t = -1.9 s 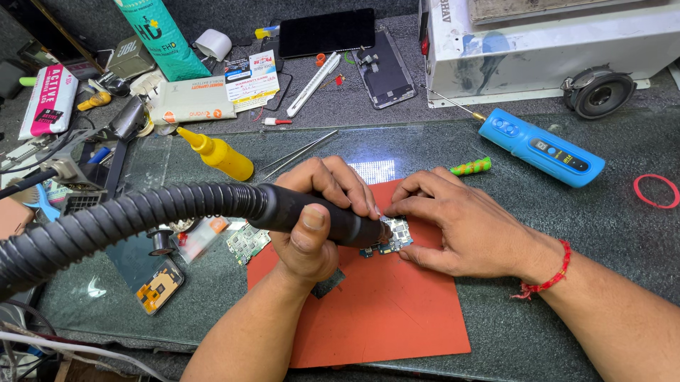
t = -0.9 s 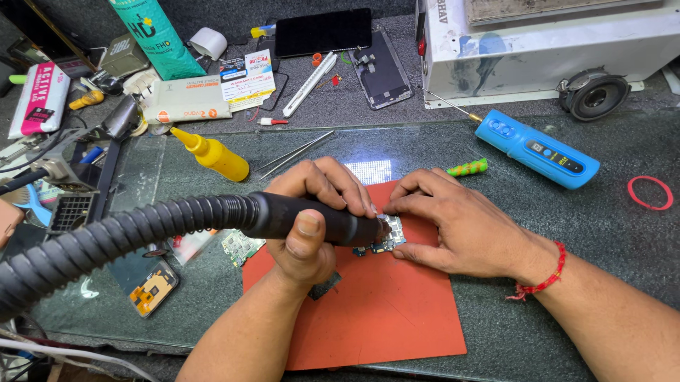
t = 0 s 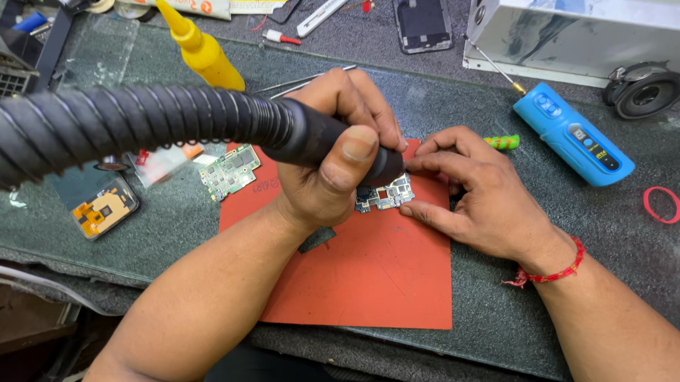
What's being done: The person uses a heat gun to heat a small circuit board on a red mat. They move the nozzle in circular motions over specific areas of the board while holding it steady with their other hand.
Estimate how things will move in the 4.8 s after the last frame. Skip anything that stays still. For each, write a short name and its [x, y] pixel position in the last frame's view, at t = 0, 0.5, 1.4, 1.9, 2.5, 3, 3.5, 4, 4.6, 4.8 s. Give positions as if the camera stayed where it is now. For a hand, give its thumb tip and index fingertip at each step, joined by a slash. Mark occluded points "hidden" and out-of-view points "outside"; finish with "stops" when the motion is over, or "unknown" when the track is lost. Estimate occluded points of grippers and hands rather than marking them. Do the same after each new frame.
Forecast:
black heat gun with ribbed hose: [317, 139] [317, 134] [310, 118] [321, 120] [311, 121] [314, 115] [320, 117] [297, 111] [304, 110] [295, 109]
left hand: [362, 143]/[364, 143] [358, 136]/[362, 140] [354, 108]/[358, 144] [374, 102]/[358, 139] [365, 100]/[349, 133] [368, 100]/[354, 136] [374, 108]/[356, 143] [354, 98]/[339, 132] [361, 94]/[333, 132] [353, 94]/[333, 132]
right hand: [409, 213]/[406, 172] [406, 217]/[403, 164] [409, 216]/[406, 168] [401, 218]/[397, 174] [407, 206]/[395, 165] stops

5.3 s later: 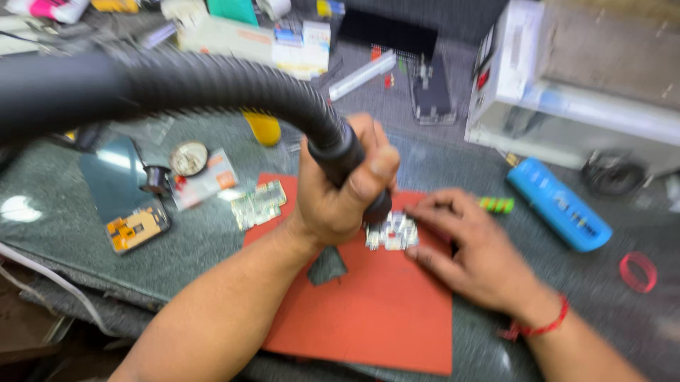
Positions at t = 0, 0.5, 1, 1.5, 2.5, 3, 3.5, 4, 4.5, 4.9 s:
black heat gun with ribbed hose: [342, 162] [341, 158] [343, 166] [348, 167] [344, 160] [350, 166] [349, 168] [358, 175] stops
left hand: [391, 162]/[373, 177] [382, 164]/[380, 179] [388, 170]/[375, 184] [392, 175]/[386, 188] [390, 162]/[380, 178] [401, 175]/[381, 189] [401, 175]/[381, 189] [412, 188]/[385, 196] stops

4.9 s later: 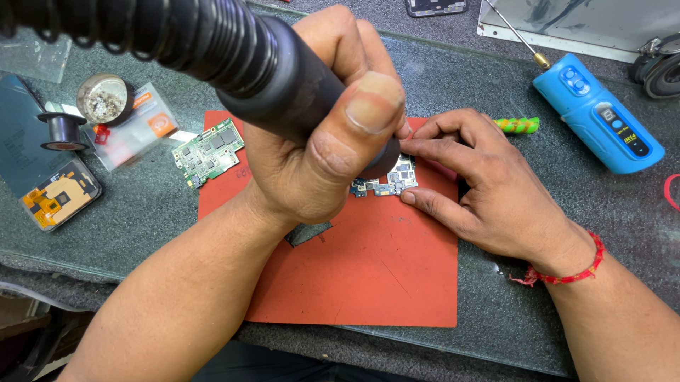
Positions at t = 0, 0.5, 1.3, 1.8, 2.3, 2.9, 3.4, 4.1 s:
black heat gun with ribbed hose: [295, 98] [299, 94] [293, 102] [298, 109] [296, 106] [295, 109] [307, 102] [309, 115]
left hand: [381, 104]/[361, 123] [375, 108]/[355, 124] [370, 109]/[354, 114] [355, 138]/[361, 108] [361, 143]/[367, 100] [350, 152]/[365, 101] [376, 122]/[365, 118] [394, 127]/[366, 123]

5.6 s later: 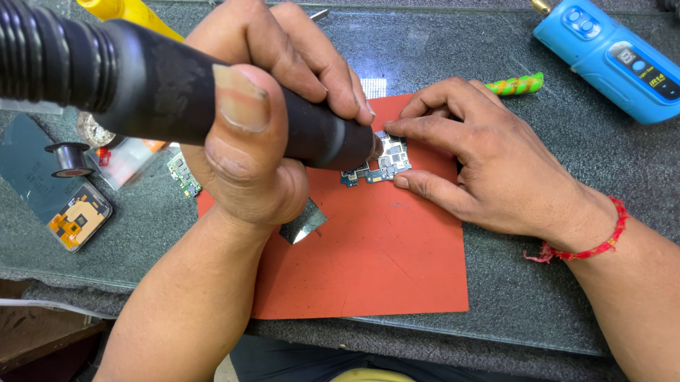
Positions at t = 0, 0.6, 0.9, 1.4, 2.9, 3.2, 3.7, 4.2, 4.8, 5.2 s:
black heat gun with ribbed hose: [193, 99] [212, 108] [192, 100] [206, 108] [199, 101] [204, 104] [196, 100] [198, 101] [200, 102] [199, 96]
left hand: [248, 88]/[298, 98] [260, 119]/[306, 108] [241, 107]/[300, 105] [263, 118]/[304, 105] [255, 107]/[303, 107] [255, 124]/[305, 108] [251, 101]/[302, 103] [251, 113]/[304, 106] [253, 106]/[307, 108] [253, 104]/[301, 103]

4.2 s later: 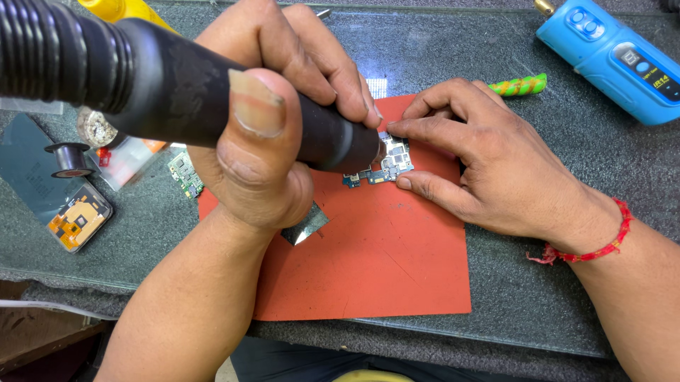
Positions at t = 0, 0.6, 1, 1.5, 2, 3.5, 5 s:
left hand: [258, 109]/[308, 104] [260, 102]/[310, 106] [259, 100]/[304, 101] [258, 117]/[313, 102] [265, 116]/[315, 107] [264, 126]/[315, 111] [256, 124]/[315, 116]

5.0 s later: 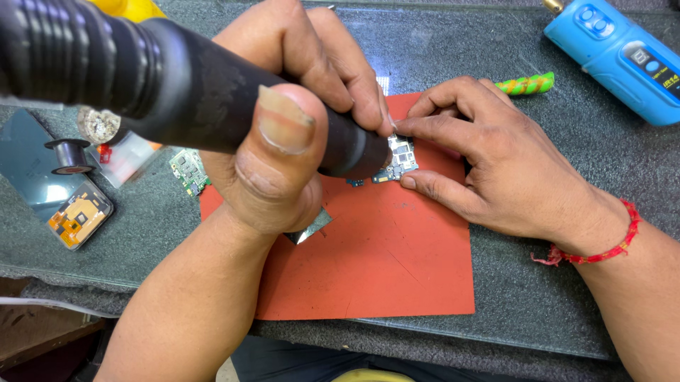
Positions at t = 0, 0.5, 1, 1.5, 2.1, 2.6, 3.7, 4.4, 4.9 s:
black heat gun with ribbed hose: [225, 101] [206, 64] [223, 64] [218, 56] [217, 48] [212, 56] [200, 32] [199, 45] [192, 37]
left hand: [283, 126]/[327, 117] [264, 48]/[299, 94] [290, 21]/[280, 104] [272, 20]/[288, 98] [276, 4]/[296, 94] [268, 11]/[287, 90] outside/[298, 68] outside/[292, 84] outside/[292, 86]
right hand: [415, 186]/[397, 128] [411, 181]/[397, 128] [398, 179]/[383, 126] stops

